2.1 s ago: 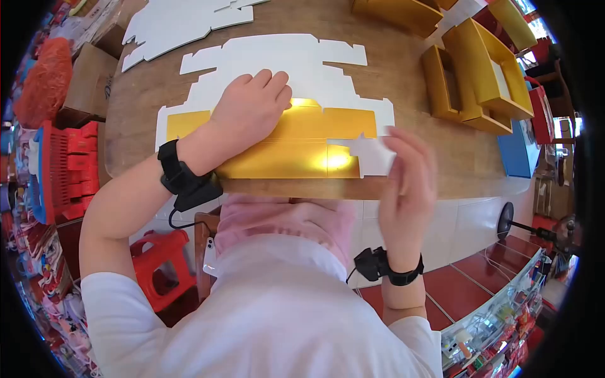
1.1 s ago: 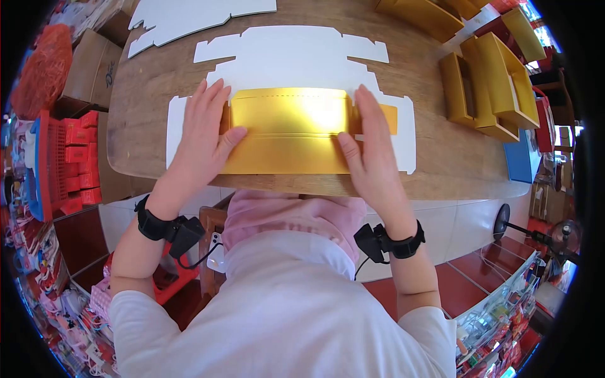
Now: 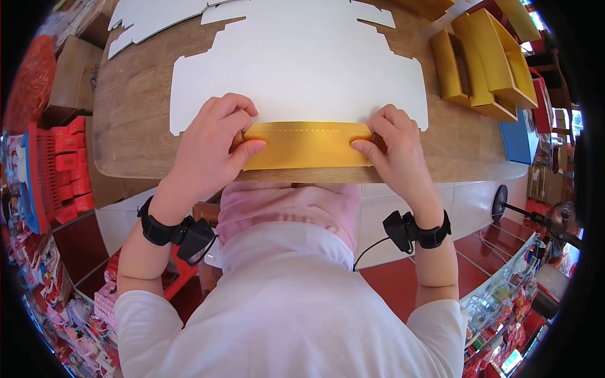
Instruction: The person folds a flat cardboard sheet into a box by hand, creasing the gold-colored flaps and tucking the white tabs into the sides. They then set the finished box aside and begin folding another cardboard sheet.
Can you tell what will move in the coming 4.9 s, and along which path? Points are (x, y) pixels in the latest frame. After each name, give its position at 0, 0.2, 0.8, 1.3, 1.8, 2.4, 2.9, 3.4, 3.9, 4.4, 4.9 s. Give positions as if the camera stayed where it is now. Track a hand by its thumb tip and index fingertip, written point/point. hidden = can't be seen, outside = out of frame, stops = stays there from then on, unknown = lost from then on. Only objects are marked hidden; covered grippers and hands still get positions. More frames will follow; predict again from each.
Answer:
white and gold cardboard box blank: (299, 77) (299, 78) (299, 78) (289, 73) (295, 72) (294, 71) (293, 92) (294, 93) (298, 93) (310, 107) (302, 116)
left hand: (253, 141)/(237, 136) (253, 139)/(234, 135) (253, 142)/(265, 118) (279, 180)/(294, 152) (276, 181)/(296, 153) (275, 180)/(297, 154) (266, 187)/(281, 167) (256, 127)/(279, 105) (262, 129)/(274, 105) (282, 154)/(302, 134) (237, 187)/(231, 133)
right hand: (356, 143)/(369, 136) (355, 140)/(367, 134) (353, 138)/(370, 128) (353, 141)/(369, 125) (352, 142)/(374, 107) (356, 137)/(366, 112) (350, 188)/(346, 171) (337, 112)/(338, 106) (351, 132)/(350, 149) (393, 143)/(383, 119) (362, 211)/(357, 163)

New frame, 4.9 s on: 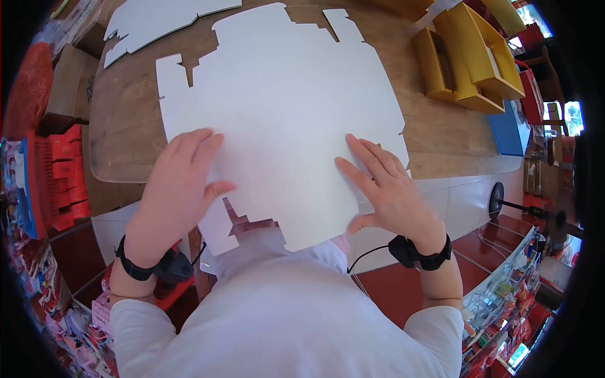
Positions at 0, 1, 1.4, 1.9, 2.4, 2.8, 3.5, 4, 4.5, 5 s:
white and gold cardboard box blank: (286, 118) (271, 97) (276, 95) (276, 77) (276, 85) (276, 85) (270, 85) (274, 84) (273, 94) (275, 90)
left hand: (226, 188)/(219, 136) (227, 150)/(213, 139) (224, 151)/(218, 131) (219, 154)/(220, 143) (243, 172)/(232, 160) (246, 156)/(232, 144) (245, 185)/(258, 162) (241, 185)/(256, 166) (241, 188)/(250, 170) (232, 127)/(251, 106)
right hand: (350, 209)/(342, 161) (346, 125)/(362, 120) (225, 177)/(243, 177) (343, 157)/(355, 120) (324, 166)/(329, 153) (324, 154)/(330, 142) (321, 155)/(330, 140) (315, 187)/(323, 155) (320, 186)/(321, 160) (321, 119)/(323, 111)

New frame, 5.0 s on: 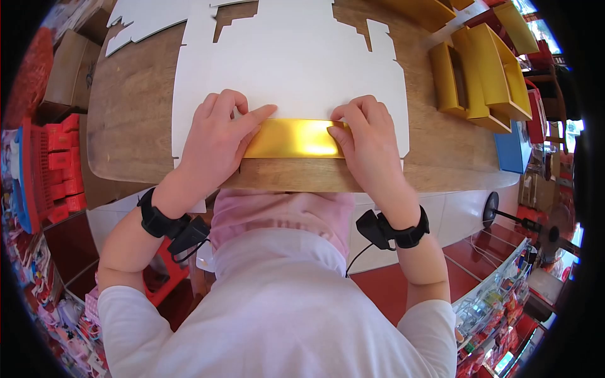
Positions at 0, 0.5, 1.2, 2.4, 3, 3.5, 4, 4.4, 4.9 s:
white and gold cardboard box blank: (291, 94) (294, 98) (360, 176) (307, 106) (318, 103) (319, 99) (309, 88) (307, 77) (308, 77)
left hand: (243, 129)/(265, 108) (248, 129)/(262, 108) (126, 208)/(213, 105) (176, 140)/(184, 104) (303, 206)/(311, 155) (297, 144)/(283, 72) (258, 140)/(239, 128) (267, 148)/(258, 131) (266, 135)/(254, 119)
right hand: (337, 128)/(341, 120) (324, 143)/(320, 162) (448, 169)/(469, 155) (325, 96)/(336, 87) (255, 176)/(260, 123) (374, 123)/(407, 85) (383, 135)/(397, 137) (362, 150)/(373, 145) (358, 142)/(370, 138)

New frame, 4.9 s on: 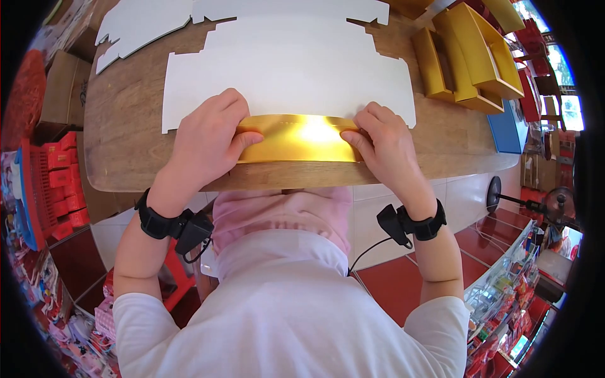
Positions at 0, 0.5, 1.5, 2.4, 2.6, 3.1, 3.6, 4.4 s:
white and gold cardboard box blank: (288, 76) (287, 73) (288, 70) (288, 103) (288, 103) (294, 102) (293, 117) (300, 106)
left hand: (252, 137)/(239, 122) (262, 177)/(277, 139) (271, 193)/(281, 148) (246, 150)/(266, 134) (253, 141)/(269, 115) (254, 146)/(266, 126) (282, 166)/(317, 162) (218, 193)/(236, 160)
right hand: (345, 135)/(356, 131) (342, 132)/(358, 127) (343, 137)/(363, 110) (335, 146)/(339, 136) (312, 145)/(317, 136) (343, 153)/(343, 160) (381, 163)/(362, 142) (355, 159)/(363, 155)

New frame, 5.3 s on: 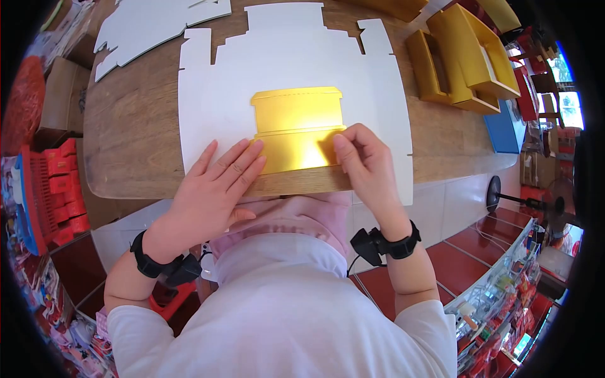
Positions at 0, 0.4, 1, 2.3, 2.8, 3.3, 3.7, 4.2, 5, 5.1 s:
white and gold cardboard box blank: (295, 106) (288, 94) (284, 93) (277, 91) (281, 91) (279, 112) (279, 111) (279, 109) (295, 109) (286, 104)
left hand: (250, 216)/(259, 157) (216, 162)/(230, 128) (262, 179)/(249, 165) (269, 220)/(290, 173) (268, 217)/(289, 175) (259, 210)/(280, 194) (254, 167)/(270, 142) (244, 151)/(257, 124) (241, 252)/(262, 226) (269, 259)/(261, 223)
right hand: (332, 142)/(336, 148) (343, 147)/(353, 127) (330, 161)/(339, 154) (324, 153)/(338, 136) (325, 155)/(343, 133) (321, 198)/(312, 178) (315, 145)/(322, 136) (255, 176)/(260, 175) (408, 149)/(392, 138) (402, 143)/(384, 134)

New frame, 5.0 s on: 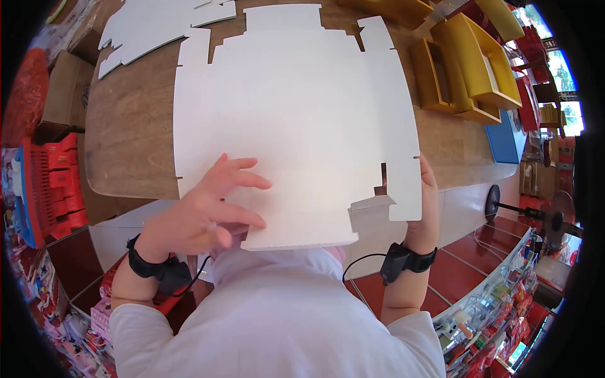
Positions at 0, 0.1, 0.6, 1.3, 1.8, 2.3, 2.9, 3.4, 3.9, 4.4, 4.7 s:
white and gold cardboard box blank: (295, 115) (287, 109) (277, 113) (290, 116) (294, 115) (299, 113) (298, 113) (296, 113) (289, 129) (290, 125) (285, 121)
left hand: (237, 255)/(259, 230) (265, 263)/(258, 227) (181, 198)/(169, 144) (207, 198)/(229, 176) (242, 174)/(252, 156) (266, 179)/(302, 154) (249, 189)/(301, 166) (254, 180)/(298, 162) (245, 212)/(281, 185) (247, 188)/(267, 149) (250, 180)/(271, 143)
right hand: (406, 158)/(392, 146) (401, 151)/(384, 142) (351, 151)/(367, 134) (372, 192)/(357, 180) (356, 180)/(353, 174) (331, 175)/(339, 174) (352, 184)/(349, 173) (347, 197)/(339, 183) (340, 200)/(335, 186) (347, 185)/(353, 176) (342, 176)/(343, 169)

